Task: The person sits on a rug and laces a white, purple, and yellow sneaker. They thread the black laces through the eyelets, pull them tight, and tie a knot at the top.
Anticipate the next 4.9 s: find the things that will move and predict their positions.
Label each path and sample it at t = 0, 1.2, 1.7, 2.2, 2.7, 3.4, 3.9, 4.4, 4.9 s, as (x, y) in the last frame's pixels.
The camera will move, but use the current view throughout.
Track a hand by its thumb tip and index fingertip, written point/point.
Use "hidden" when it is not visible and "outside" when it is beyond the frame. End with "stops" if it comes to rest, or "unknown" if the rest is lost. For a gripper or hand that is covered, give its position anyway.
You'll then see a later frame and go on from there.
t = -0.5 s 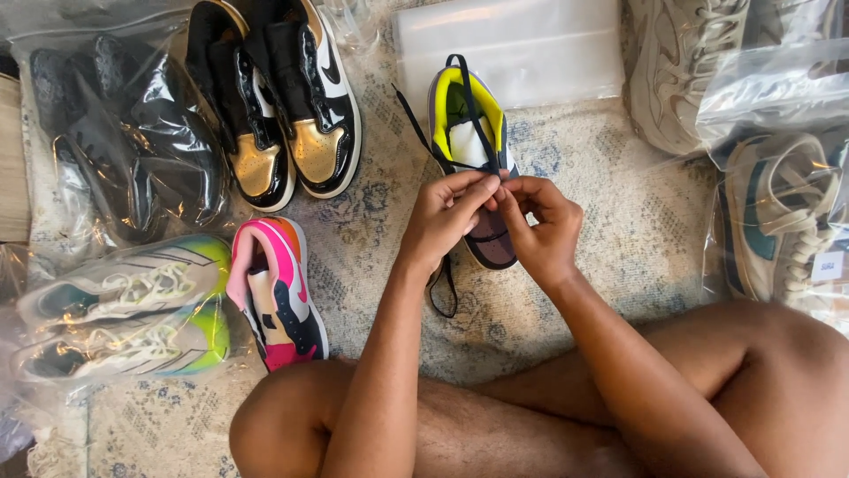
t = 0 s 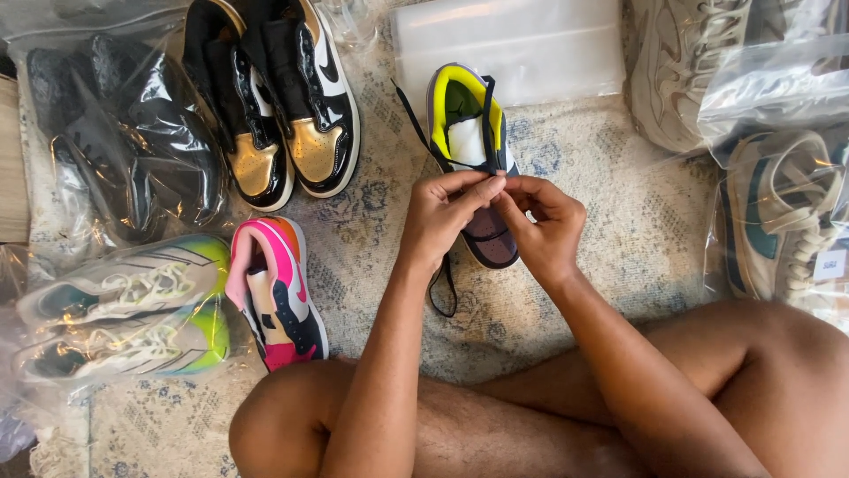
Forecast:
black shoelace: (491, 167) (470, 157) (466, 152) (473, 156) (483, 162) (478, 193) (478, 194) (486, 189) (486, 204)
left hand: (499, 179)/(498, 180) (477, 159)/(481, 166) (471, 158)/(477, 163) (482, 163)/(487, 165) (493, 183)/(490, 164) (472, 218)/(441, 179) stops
right hand: (494, 189)/(502, 181) (494, 200)/(501, 178) (504, 192)/(495, 184) (477, 210)/(488, 198) (483, 204)/(486, 207) (482, 199)/(486, 203) (485, 196)/(486, 199) (500, 187)/(499, 192) (503, 194)/(498, 205)

